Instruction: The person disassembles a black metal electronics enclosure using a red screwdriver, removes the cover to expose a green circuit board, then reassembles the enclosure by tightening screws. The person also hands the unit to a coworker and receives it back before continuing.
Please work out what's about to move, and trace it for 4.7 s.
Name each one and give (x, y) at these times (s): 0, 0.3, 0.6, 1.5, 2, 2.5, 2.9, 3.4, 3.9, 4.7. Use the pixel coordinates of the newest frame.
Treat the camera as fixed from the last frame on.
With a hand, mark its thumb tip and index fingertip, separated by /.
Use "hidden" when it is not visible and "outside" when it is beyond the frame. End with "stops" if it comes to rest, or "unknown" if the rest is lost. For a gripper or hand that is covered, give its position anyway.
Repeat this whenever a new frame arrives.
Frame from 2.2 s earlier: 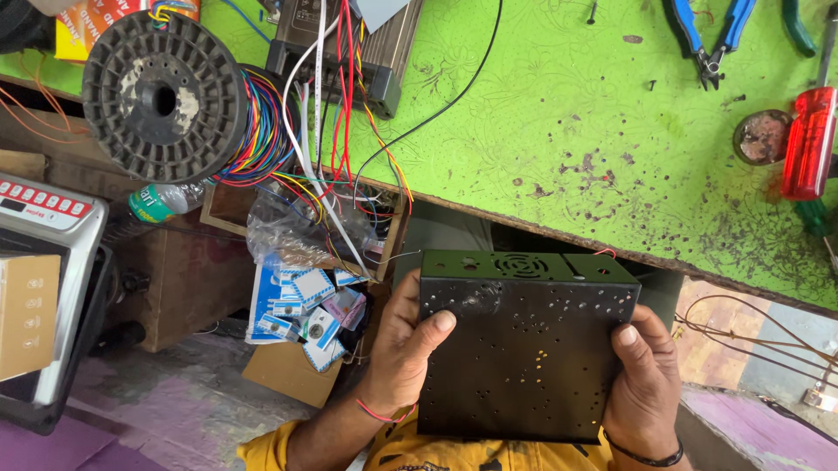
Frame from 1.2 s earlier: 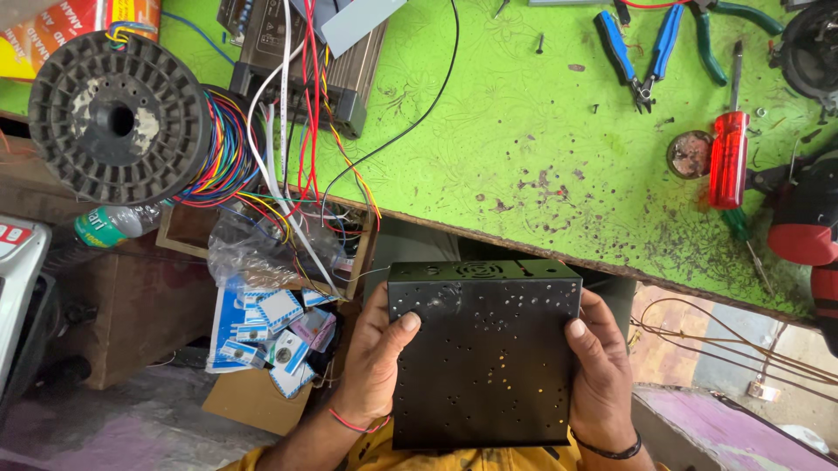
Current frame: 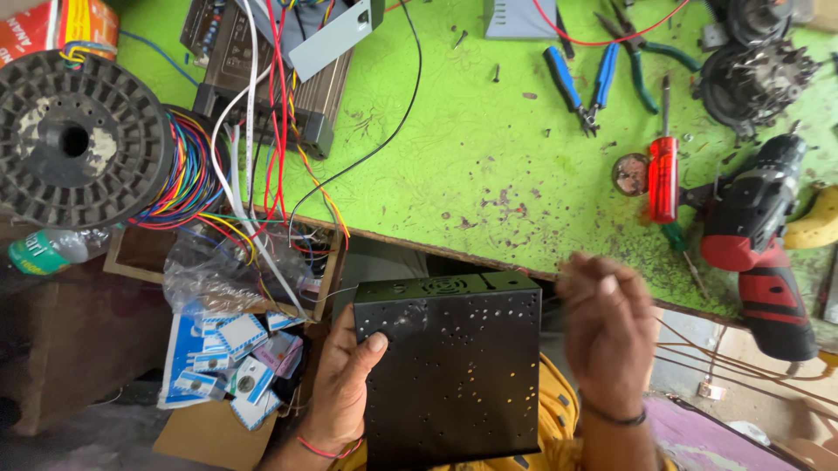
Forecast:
left hand: (383, 336)/(390, 299) (387, 336)/(391, 300) (382, 337)/(385, 301) (383, 333)/(389, 300) (395, 329)/(398, 297) (416, 328)/(415, 300) (421, 326)/(419, 297) (425, 323)/(423, 290) (426, 322)/(423, 294) (404, 330)/(405, 303)
right hand: (609, 275)/(594, 258) (626, 139)/(627, 132) (660, 129)/(649, 121) (599, 142)/(603, 123) (617, 151)/(616, 145) (436, 332)/(424, 314) (440, 332)/(424, 314) (443, 326)/(434, 309) (435, 326)/(431, 311) (413, 331)/(421, 316)

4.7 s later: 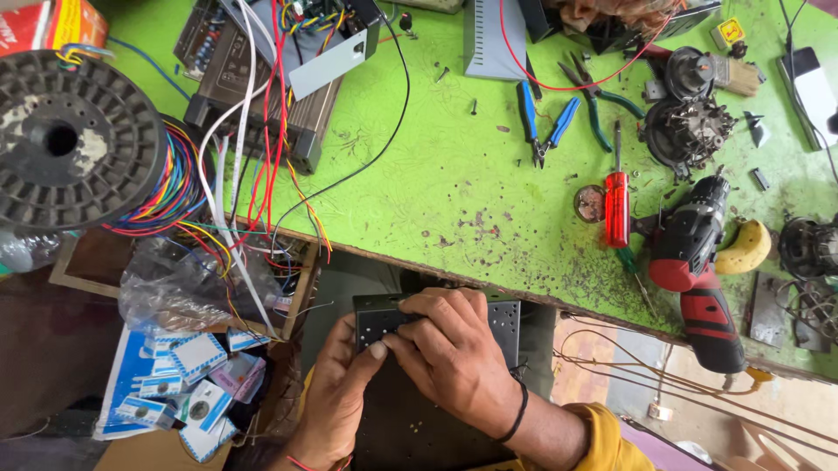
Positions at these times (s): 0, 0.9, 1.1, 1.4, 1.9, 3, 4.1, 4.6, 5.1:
black metal electronics enclosure: (432, 379) (431, 381) (427, 379) (437, 386) (441, 386) (394, 172) (466, 160) (465, 164) (482, 170)
red-handled screwdriver: (617, 191) (617, 191) (617, 191) (617, 191) (617, 191) (616, 171) (531, 329) (550, 327) (554, 320)
left hand: (381, 345)/(381, 319) (376, 347)/(375, 318) (373, 346)/(374, 317) (387, 346)/(385, 319) (401, 345)/(398, 311) (354, 199)/(307, 150) (428, 256)/(381, 198) (429, 259)/(383, 203) (445, 265)/(407, 211)
right hand: (392, 344)/(401, 328) (392, 344)/(402, 332) (394, 348)/(400, 327) (402, 343)/(404, 325) (420, 343)/(419, 327) (610, 181)/(635, 171) (532, 363)/(561, 320) (565, 357)/(573, 327) (559, 357)/(575, 321)

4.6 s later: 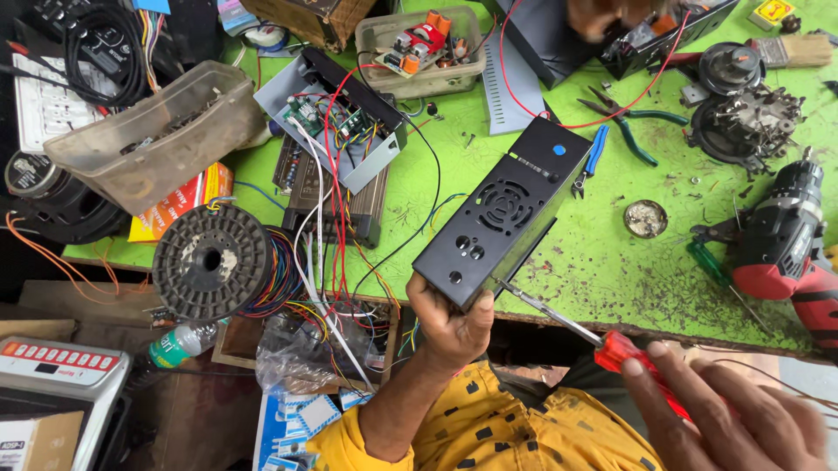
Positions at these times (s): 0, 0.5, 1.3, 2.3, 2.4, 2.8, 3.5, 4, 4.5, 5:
black metal electronics enclosure: (501, 212) (516, 215) (533, 216) (536, 216) (537, 216) (536, 214) (529, 213) (541, 230) (564, 280) (557, 279)
red-handled screwdriver: (623, 356) (640, 349) (647, 344) (650, 343) (650, 343) (649, 338) (639, 345) (654, 355) (707, 320) (670, 293)
left hand: (485, 303)/(436, 260) (500, 306)/(458, 263) (516, 305)/(484, 247) (522, 303)/(480, 239) (522, 307)/(478, 241) (521, 303)/(485, 237) (520, 299)/(482, 239) (538, 325)/(506, 241) (607, 369)/(612, 353) (559, 327)/(562, 228)
right hand: (638, 385)/(634, 352) (648, 388)/(660, 347) (678, 374)/(686, 333) (654, 374)/(666, 334) (654, 373)/(668, 331) (651, 363)/(667, 338) (637, 353)/(657, 321) (681, 335)/(628, 359) (660, 344)/(670, 309) (629, 325)/(645, 290)

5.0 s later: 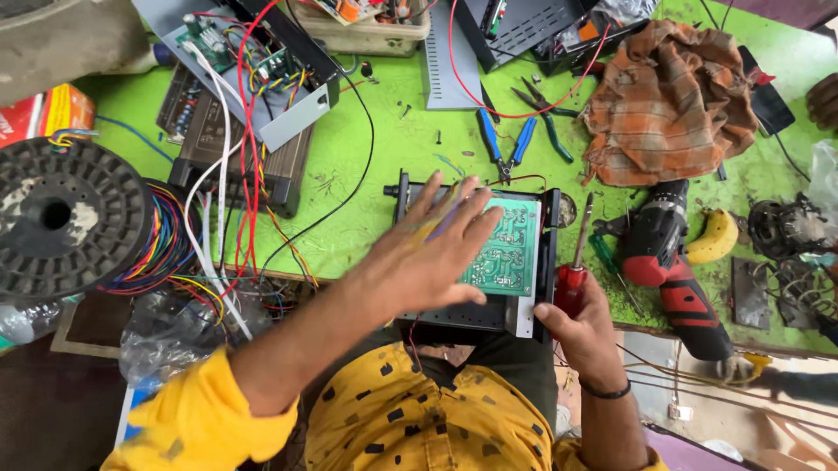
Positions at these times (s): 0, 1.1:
black metal electronics enclosure: (479, 262) (447, 259)
red-handled screwdriver: (571, 279) (532, 268)
left hand: (480, 309)/(492, 212) (452, 297)/(477, 205)
right hand: (537, 307)/(551, 276) (510, 302)/(513, 250)

